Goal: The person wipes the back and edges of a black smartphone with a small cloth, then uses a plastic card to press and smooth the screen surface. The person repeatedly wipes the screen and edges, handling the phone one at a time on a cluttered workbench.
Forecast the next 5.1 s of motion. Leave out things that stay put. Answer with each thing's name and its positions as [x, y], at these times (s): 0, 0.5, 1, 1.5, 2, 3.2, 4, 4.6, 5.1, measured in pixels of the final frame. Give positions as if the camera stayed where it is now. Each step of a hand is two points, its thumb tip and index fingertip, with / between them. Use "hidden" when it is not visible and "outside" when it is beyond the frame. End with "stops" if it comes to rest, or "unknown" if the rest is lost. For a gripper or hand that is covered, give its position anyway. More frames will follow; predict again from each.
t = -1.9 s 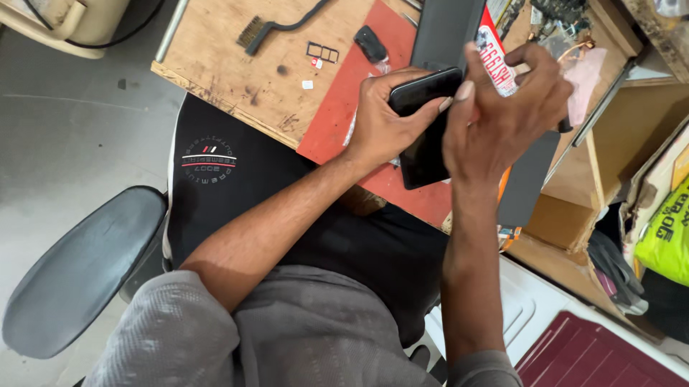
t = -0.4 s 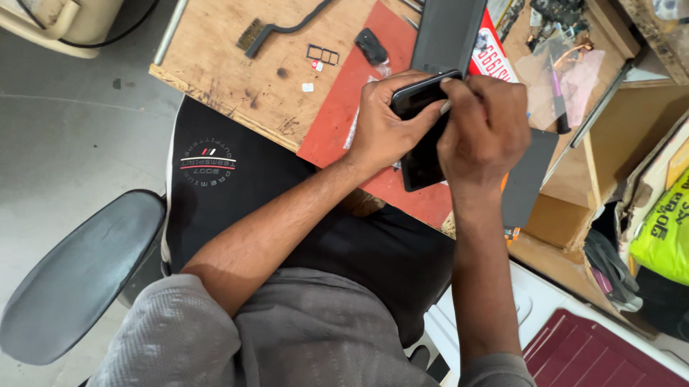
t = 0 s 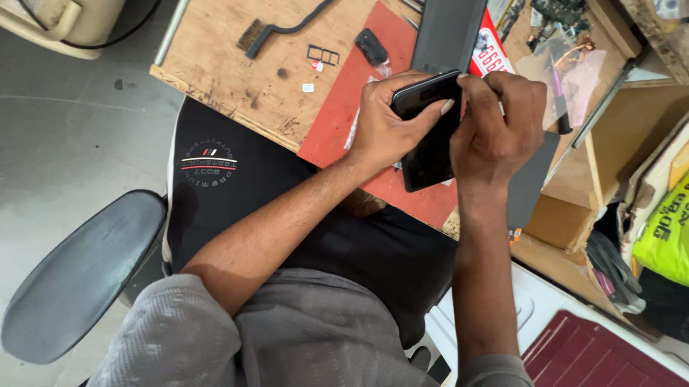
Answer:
right hand: [466, 94]/[459, 80] [465, 96]/[457, 81] [464, 97]/[455, 84] [460, 109]/[446, 79] [442, 109]/[424, 76] [449, 93]/[439, 72] [455, 105]/[432, 80] [457, 105]/[435, 75] [458, 92]/[440, 73]

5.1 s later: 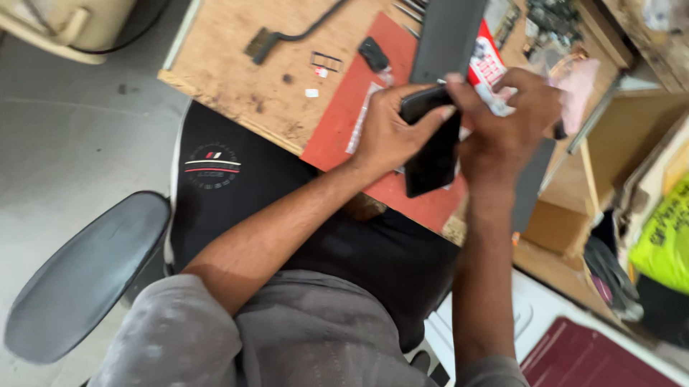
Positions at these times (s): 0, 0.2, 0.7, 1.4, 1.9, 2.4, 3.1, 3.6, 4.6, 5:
black smartphone: [432, 140] [428, 138] [429, 142] [424, 143] [436, 142] [467, 133] [396, 124] [400, 121] stops
left hand: [448, 109]/[447, 95] [448, 109]/[452, 94] [444, 115]/[445, 95] [451, 112]/[448, 109] [457, 111]/[454, 101] [504, 114]/[515, 77] [429, 152]/[455, 126] [416, 161]/[444, 137] stops
right hand: [459, 98]/[442, 79] [451, 115]/[429, 104] [444, 106]/[427, 91] [441, 110]/[414, 101] [482, 141]/[497, 116] [446, 150]/[470, 130] [465, 166]/[469, 162] [439, 171]/[456, 136] [439, 173]/[463, 130] [448, 167]/[468, 122]

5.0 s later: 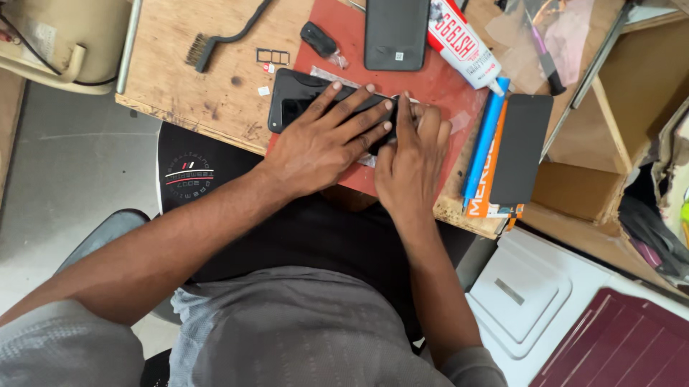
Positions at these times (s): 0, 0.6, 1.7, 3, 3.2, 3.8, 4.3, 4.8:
black smartphone: [334, 112] [336, 111] [364, 131] [350, 140] [344, 141] stops
left hand: [361, 154]/[386, 123] [360, 152]/[387, 121] [377, 177]/[396, 153] [321, 173]/[341, 107] [319, 171]/[337, 103] [322, 172]/[347, 106] [268, 70]/[271, 42] [278, 61]/[274, 30]
right hand: [395, 154]/[405, 102] [388, 192]/[391, 142] [411, 146]/[418, 108] [467, 154]/[479, 144] [493, 159]/[488, 158] [480, 160]/[482, 160] [366, 78]/[369, 68] [307, 46]/[313, 40]

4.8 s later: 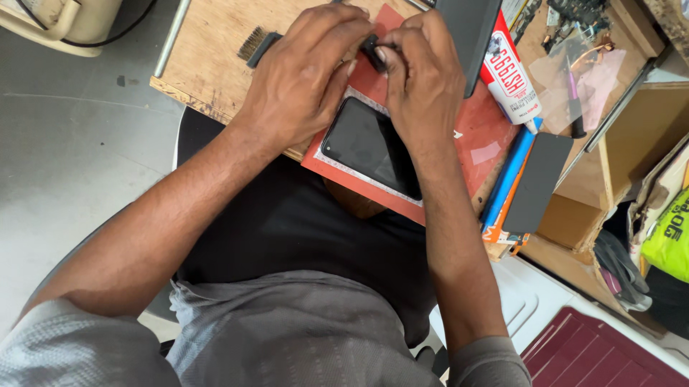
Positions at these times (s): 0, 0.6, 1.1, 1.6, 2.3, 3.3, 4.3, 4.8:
left hand: [353, 60]/[363, 28] [372, 53]/[367, 56] [373, 53]/[377, 48] [415, 71]/[404, 64] [413, 189]/[438, 167] stops
right hand: [383, 47]/[392, 42] [438, 49]/[436, 64] [499, 135]/[493, 142] [471, 187]/[474, 181] [451, 171]/[463, 160] [439, 210]/[451, 173] [447, 199]/[457, 162] [449, 196]/[460, 159]

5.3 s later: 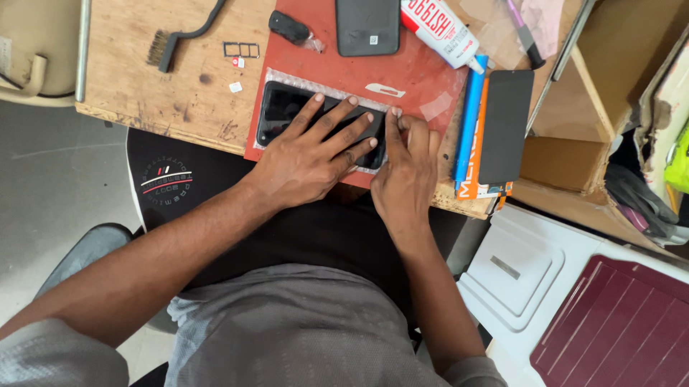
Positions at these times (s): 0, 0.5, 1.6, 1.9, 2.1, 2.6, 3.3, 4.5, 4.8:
right hand: [394, 159]/[393, 115] [394, 163]/[392, 123] [390, 164]/[386, 121] [403, 167]/[401, 143] [412, 147]/[405, 143] [396, 130]/[398, 120] [381, 200]/[378, 161] [413, 173]/[465, 124] [379, 169]/[423, 119]

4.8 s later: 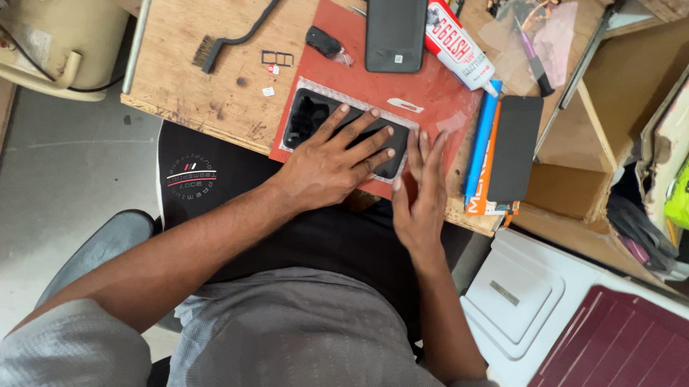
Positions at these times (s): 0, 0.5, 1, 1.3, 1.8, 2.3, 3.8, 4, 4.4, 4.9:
left hand: [372, 177]/[390, 152] [374, 176]/[391, 153] [373, 174]/[391, 151] [373, 176]/[389, 151] [372, 177]/[390, 152] [373, 179]/[391, 153] [367, 182]/[392, 150] [369, 193]/[391, 150] [370, 189]/[390, 151] [360, 195]/[387, 152]
right hand: [397, 179]/[443, 135] [415, 179]/[447, 137] [401, 181]/[440, 138] [400, 207]/[421, 161] [425, 167]/[470, 125] [398, 195]/[440, 153] [396, 183]/[442, 137] [386, 194]/[431, 147] [391, 188]/[440, 139] [387, 205]/[431, 154]

